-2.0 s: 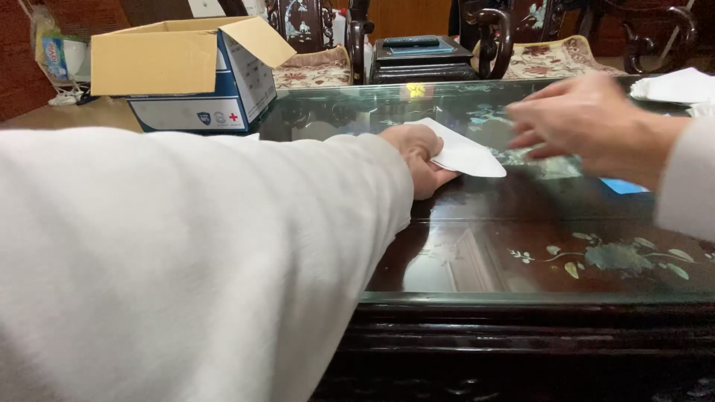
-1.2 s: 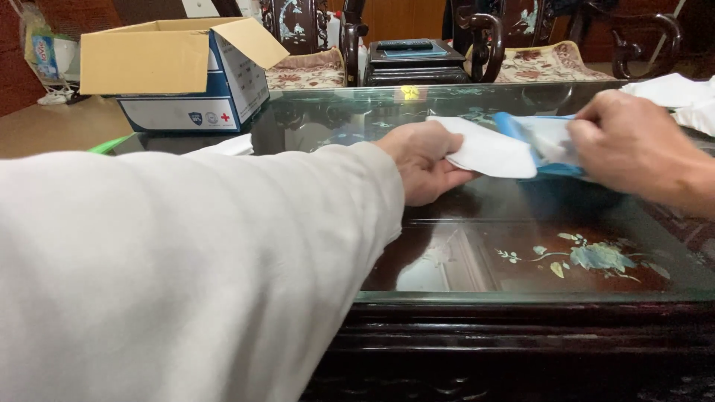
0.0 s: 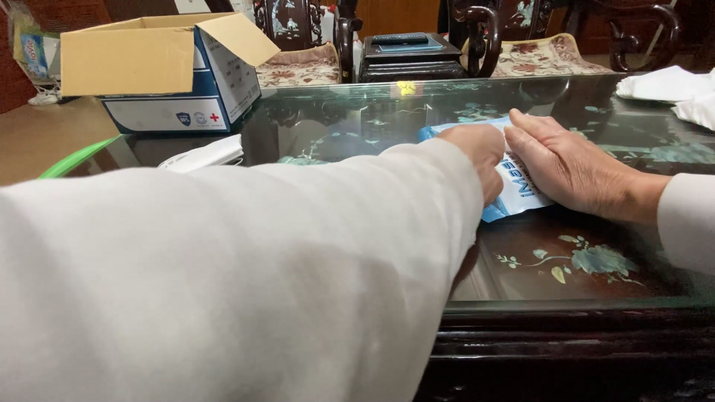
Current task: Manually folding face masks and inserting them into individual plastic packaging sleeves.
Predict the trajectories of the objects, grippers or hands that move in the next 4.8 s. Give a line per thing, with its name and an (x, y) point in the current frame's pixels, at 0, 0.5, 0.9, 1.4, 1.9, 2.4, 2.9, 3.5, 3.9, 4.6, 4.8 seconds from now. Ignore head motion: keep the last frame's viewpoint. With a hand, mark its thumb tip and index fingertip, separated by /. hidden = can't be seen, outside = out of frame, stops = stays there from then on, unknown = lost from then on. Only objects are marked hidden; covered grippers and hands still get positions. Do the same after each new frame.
blue and white plastic mask pouch: (514, 170) (512, 172) (506, 179) (532, 157) (591, 149) (592, 152) (592, 153) (591, 152) (592, 154) (633, 118) (633, 118)
white face mask: (207, 154) (207, 154) (207, 154) (207, 154) (207, 154) (196, 157) (192, 147) (440, 127) (435, 117) (429, 109) (428, 116)
left hand: (480, 172)/(481, 179) (485, 181)/(481, 185) (455, 194)/(453, 191) (367, 163)/(384, 167) (376, 144)/(381, 151) (198, 179)/(141, 180) (190, 166)/(171, 156) (413, 146)/(406, 147) (404, 139)/(407, 145) (430, 144)/(437, 151) (425, 147)/(434, 151)
right hand: (509, 129)/(507, 110) (513, 133)/(505, 118) (498, 141)/(469, 138) (541, 145)/(536, 142) (604, 138)/(614, 127) (608, 138)/(614, 129) (607, 138)/(614, 130) (605, 141)/(613, 131) (604, 136)/(622, 128) (442, 136)/(440, 149) (447, 139)/(440, 152)

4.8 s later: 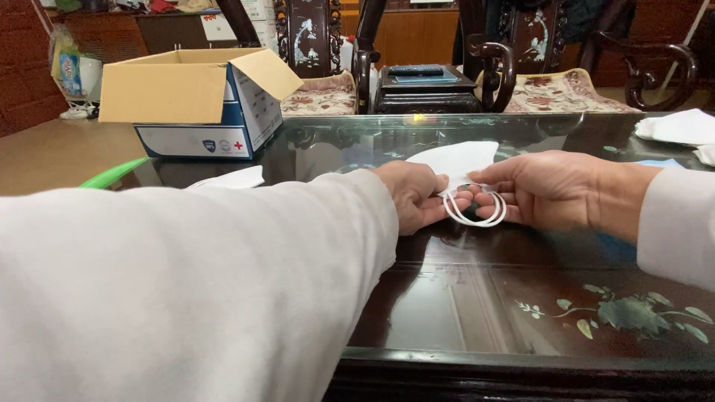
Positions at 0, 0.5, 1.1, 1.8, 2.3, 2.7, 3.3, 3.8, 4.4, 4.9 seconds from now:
blue and white plastic mask pouch: (659, 164) (659, 164) (659, 164) (659, 164) (599, 187) (592, 189) (506, 208) (526, 212) (530, 216) (510, 213)
white face mask: (456, 163) (449, 170) (467, 167) (473, 197) (470, 201) (471, 204) (469, 211) hidden hidden hidden
left hand: (445, 183)/(454, 187) (444, 184)/(450, 187) (438, 188)/(454, 185) (455, 173)/(447, 167) (456, 187)/(456, 182) (445, 190)/(447, 182) (457, 185)/(469, 178) (493, 213)/(494, 209) (472, 225)/(467, 222) (456, 220)/(448, 215)
right hand: (469, 178)/(461, 189) (465, 163)/(463, 178) (497, 163)/(469, 181) (477, 178)/(477, 175) (582, 186)/(623, 180) (600, 187)/(611, 204) (496, 158)/(512, 189) (526, 173)/(521, 156) (528, 182)/(516, 164) (508, 187)/(504, 188)

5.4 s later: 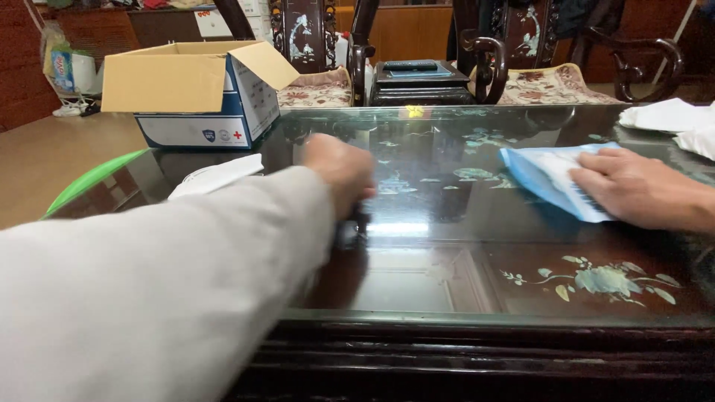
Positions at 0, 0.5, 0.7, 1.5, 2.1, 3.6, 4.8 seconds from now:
blue and white plastic mask pouch: (559, 179) (578, 180) (577, 180) (574, 178) (592, 212) hidden (498, 163)
white face mask: (218, 176) (232, 173) (232, 171) (449, 144) (451, 149) (456, 173) (480, 174)
left hand: (350, 160)/(362, 173) (227, 194)/(182, 196) (228, 195)/(185, 190) (428, 160)/(425, 164) (426, 146)/(432, 157) (437, 164)/(428, 158) (446, 144)/(453, 130)
right hand: (568, 169)/(567, 167) (593, 170)/(600, 157) (593, 169)/(601, 157) (587, 168)/(606, 152) (460, 163)/(458, 165) (467, 161)/(472, 163) (517, 144)/(516, 169)

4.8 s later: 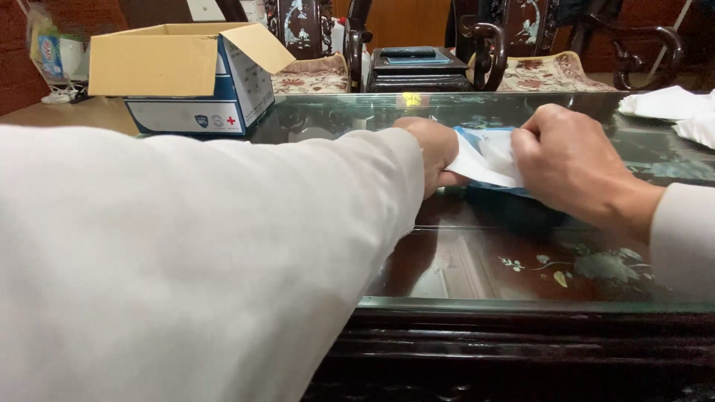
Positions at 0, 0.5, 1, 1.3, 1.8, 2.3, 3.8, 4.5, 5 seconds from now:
blue and white plastic mask pouch: (500, 151) (497, 175) (509, 186) (509, 190) (506, 190) (490, 178) (598, 168) (591, 166) (610, 183)
white face mask: (480, 163) (452, 160) hidden hidden hidden hidden hidden hidden hidden
white face mask: (244, 152) (244, 152) (244, 152) (244, 152) (244, 152) (244, 152) (215, 142) (445, 127) (444, 130)
left hand: (446, 132)/(453, 117) (446, 126)/(460, 139) (470, 189)/(472, 174) (464, 199)/(466, 205) (468, 193)/(470, 186) (375, 160)/(382, 173) (211, 161)/(191, 155) (408, 149)/(412, 148) (414, 136)/(424, 147)
right hand: (521, 132)/(519, 157) (503, 137)/(510, 126) (508, 142)/(509, 127) (507, 149)/(500, 132) (503, 152)/(490, 138) (495, 165)/(494, 156) (612, 154)/(619, 145) (606, 150)/(621, 135) (461, 140)/(457, 146)

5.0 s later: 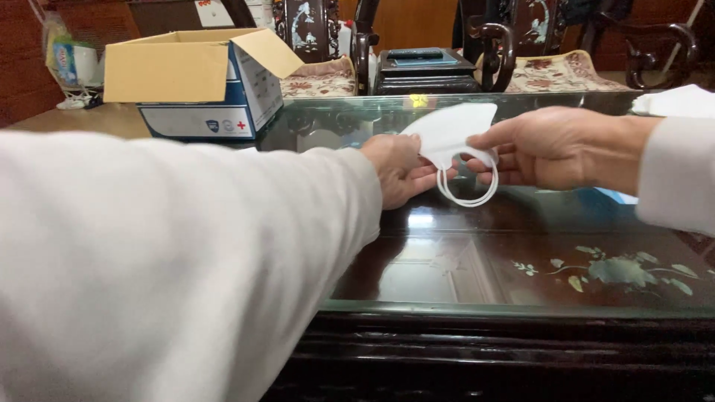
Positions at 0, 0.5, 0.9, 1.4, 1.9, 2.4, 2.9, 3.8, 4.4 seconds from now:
blue and white plastic mask pouch: (618, 197) (618, 197) (618, 197) (618, 197) (618, 197) (585, 153) (497, 145) (515, 183) (519, 188)
white face mask: (452, 132) (450, 125) (467, 127) (461, 163) (461, 162) (464, 163) (484, 164) hidden hidden
left hand: (421, 138)/(432, 148) (438, 159)/(449, 166) (436, 161)/(443, 159) (438, 147)/(434, 146) (436, 151)/(434, 151) (439, 152)/(436, 151) (472, 173)/(457, 169) (486, 187)/(485, 185) (463, 202)/(466, 199)
right hand: (469, 141)/(465, 148) (459, 153)/(459, 157) (490, 139)/(471, 148) (470, 156)/(471, 151) (582, 129)/(606, 115) (596, 146)/(605, 163) (508, 143)/(509, 165) (520, 141)/(514, 124) (521, 146)/(504, 139)

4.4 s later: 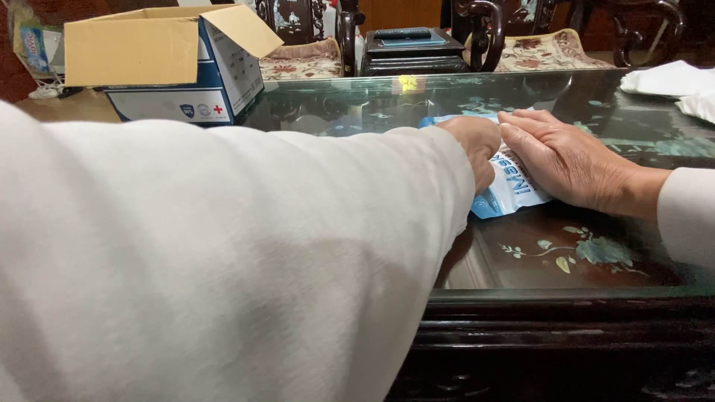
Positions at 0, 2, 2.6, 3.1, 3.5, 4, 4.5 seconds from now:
blue and white plastic mask pouch: (506, 173) (586, 143) (588, 146) (587, 144) (588, 144) (613, 176) (613, 176)
white face mask: (213, 140) (213, 140) (199, 151) (284, 79) (444, 119) (446, 115) (444, 105)
left hand: (450, 188)/(454, 184) (329, 159)/(345, 155) (199, 169)/(158, 173) (274, 103)/(270, 107) (426, 129)/(421, 134) (424, 115)/(429, 127) (436, 145)/(444, 148)
right hand: (508, 128)/(491, 122) (602, 126)/(607, 119) (602, 128)/(611, 120) (599, 127)/(608, 119) (600, 122)/(617, 114) (464, 119)/(464, 123) (454, 137)/(448, 144)

